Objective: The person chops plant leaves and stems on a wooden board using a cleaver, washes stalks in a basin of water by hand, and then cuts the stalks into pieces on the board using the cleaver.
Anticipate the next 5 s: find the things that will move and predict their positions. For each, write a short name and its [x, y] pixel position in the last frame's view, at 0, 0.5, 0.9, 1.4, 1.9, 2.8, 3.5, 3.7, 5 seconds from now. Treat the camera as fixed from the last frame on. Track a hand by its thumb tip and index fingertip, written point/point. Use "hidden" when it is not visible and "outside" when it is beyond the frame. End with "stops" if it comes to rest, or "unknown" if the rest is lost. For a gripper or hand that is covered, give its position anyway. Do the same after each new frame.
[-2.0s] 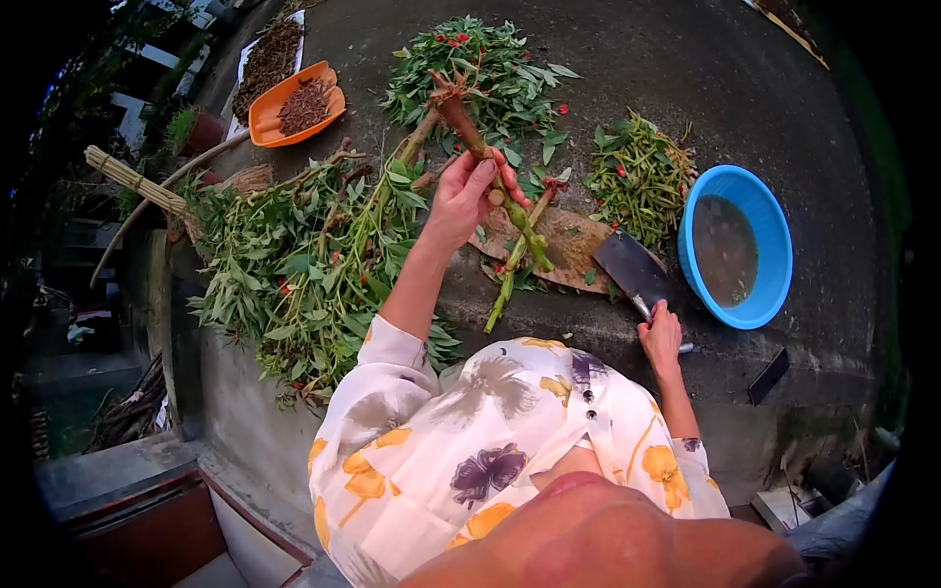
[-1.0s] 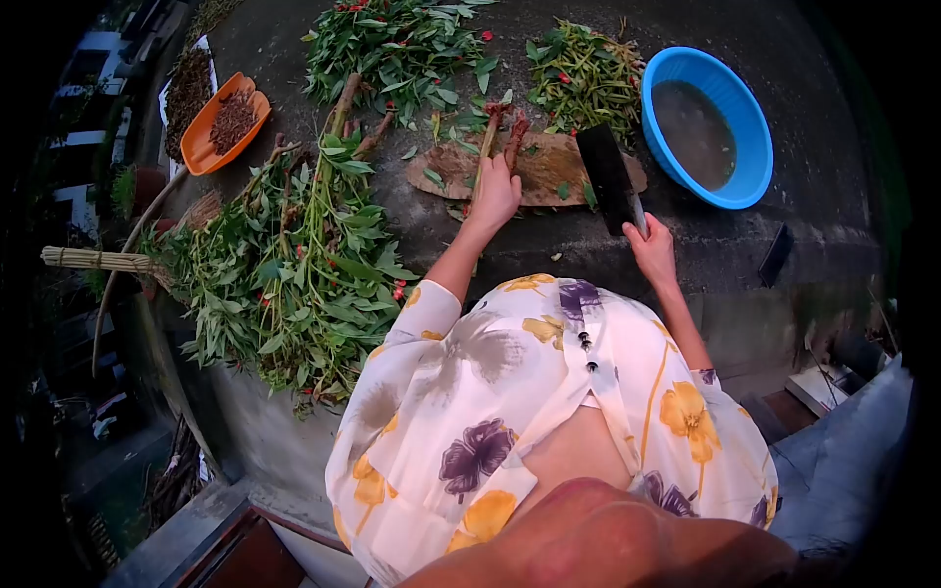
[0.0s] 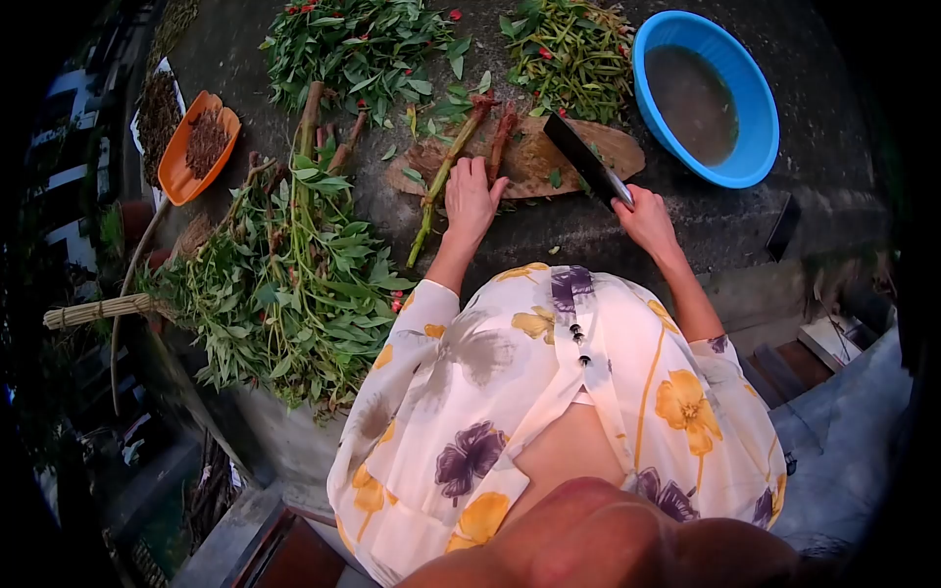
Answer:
cleaver with metal handle: [588, 162] [574, 154] [559, 162] [565, 171] [565, 173] [578, 157] [577, 174] [577, 174] [591, 148]
thick green stalk with brown base: [491, 169] [489, 201] [464, 224] [470, 228] [467, 222] [470, 241] [455, 243] [449, 249] [471, 199]
left hand: [497, 173]/[483, 158] [517, 188]/[510, 167] [534, 168]/[538, 159] [539, 173]/[545, 162] [541, 170]/[547, 159] [539, 161]/[541, 152] [524, 153]/[521, 146] [522, 164]/[519, 147] [536, 149]/[539, 137]
right hand: [616, 198]/[622, 197] [602, 190]/[614, 191] [598, 194]/[603, 189] [612, 211]/[616, 201] [612, 211]/[614, 200] [611, 198]/[618, 198] [617, 208]/[624, 208] [613, 208]/[620, 208] [613, 185]/[623, 190]

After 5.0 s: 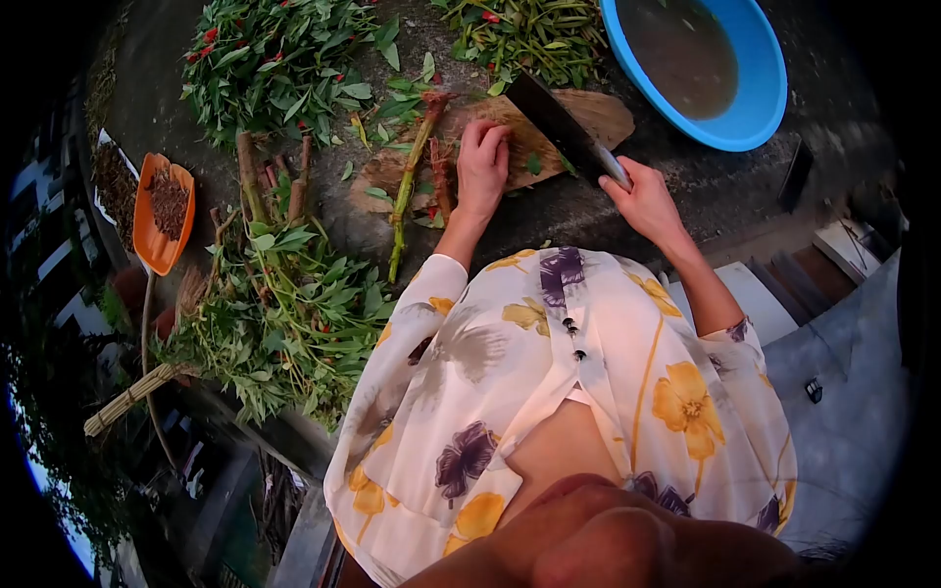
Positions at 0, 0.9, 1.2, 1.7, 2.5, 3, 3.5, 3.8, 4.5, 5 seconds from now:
cleaver with metal handle: [566, 131] [525, 153] [525, 162] [524, 165] [513, 162] [506, 160] [499, 155] [500, 156] [496, 139] [554, 106]
left hand: [502, 140]/[503, 126] [506, 161]/[506, 157] [504, 162]/[502, 157] [504, 163]/[502, 157] [501, 162]/[496, 155] [499, 160]/[492, 151] [495, 155]/[489, 145] [495, 153]/[489, 149] [501, 154]/[497, 148] [499, 139]/[494, 126]
right hand: [599, 175]/[611, 177] [578, 187]/[584, 181] [585, 195]/[588, 181] [592, 200]/[593, 187] [583, 196]/[583, 181] [583, 189]/[579, 174] [577, 178]/[574, 171] [577, 173]/[577, 168] [568, 162]/[570, 154] [595, 161]/[604, 160]

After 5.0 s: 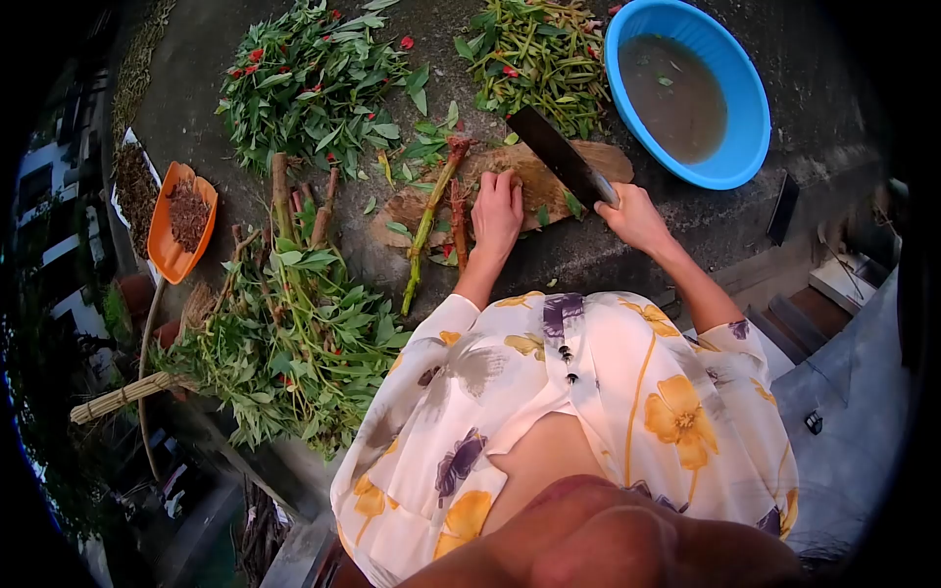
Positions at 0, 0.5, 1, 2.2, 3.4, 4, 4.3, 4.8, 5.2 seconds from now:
cleaver with metal handle: [563, 159] [579, 189] [559, 177] [513, 208] [496, 195] [512, 201] [506, 191] [561, 189] [505, 220]
thick green stalk with brown base: [460, 232] [461, 241] [462, 249] [479, 226] [476, 227] [492, 235] [502, 231] [485, 234] [473, 250]
left hand: [514, 187]/[511, 176] [533, 57]/[528, 46] [475, 256]/[459, 251] [488, 237]/[482, 222] [482, 232]/[477, 220] [495, 234]/[491, 224] [494, 234]/[489, 224] [465, 224]/[454, 212] [436, 263]/[439, 256]
right hand: [597, 207]/[605, 207] [610, 231]/[619, 232] [603, 206]/[605, 199] [580, 237]/[578, 223] [559, 214]/[551, 202] [565, 223]/[568, 212] [566, 210]/[571, 204] [599, 236]/[600, 227] [565, 240]/[561, 231]

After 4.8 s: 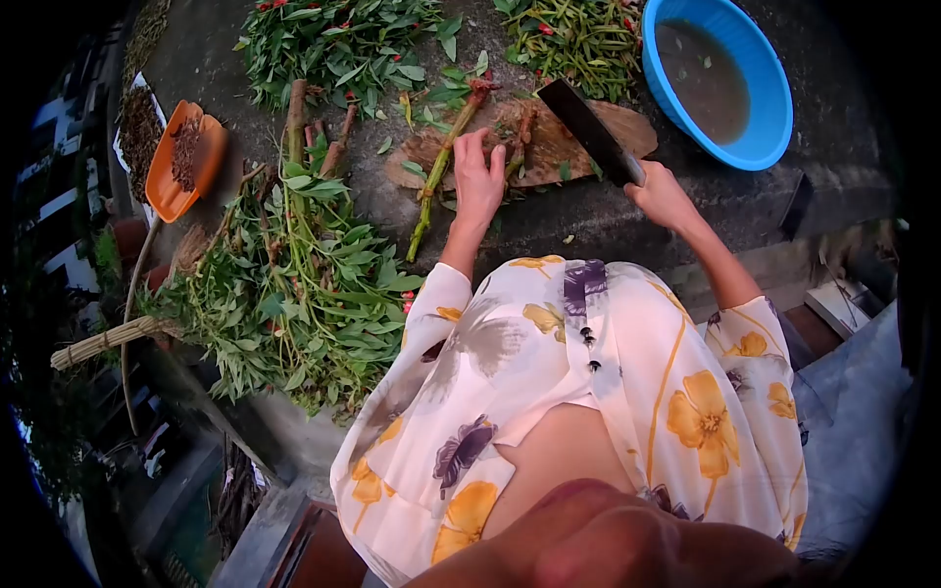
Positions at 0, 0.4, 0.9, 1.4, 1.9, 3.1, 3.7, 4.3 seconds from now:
cleaver with metal handle: [591, 132] [529, 158] [540, 159] [526, 164] [530, 153] [532, 150] [528, 158] [509, 147]
thick green stalk with brown base: [507, 169] [492, 186] [509, 169] [502, 175] [498, 176] [494, 157] [497, 147] [488, 152]
left hand: [486, 157]/[476, 145] [452, 197]/[454, 191] [492, 196]/[481, 185] [492, 192]/[482, 187] [493, 193]/[484, 188] [479, 171]/[470, 161] [491, 165]/[485, 158] [480, 164]/[472, 156]
right hand: [626, 184]/[627, 176] [591, 184]/[586, 176] [592, 187]/[589, 174] [595, 182]/[591, 169] [592, 181]/[586, 174] [587, 180]/[585, 174] [584, 181]/[579, 171] [563, 177]/[564, 173]

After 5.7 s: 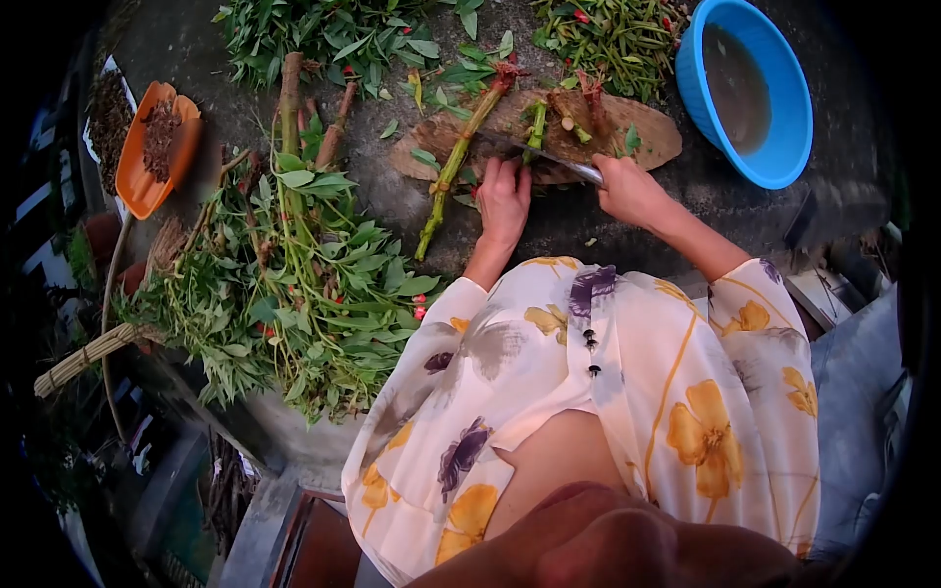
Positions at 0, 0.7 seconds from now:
cleaver with metal handle: [541, 154] [568, 166]
thick green stalk with brown base: [531, 148] [504, 157]
left hand: [527, 167]/[522, 159] [507, 158]/[498, 154]
right hand: [609, 184]/[605, 174] [628, 197]/[626, 187]

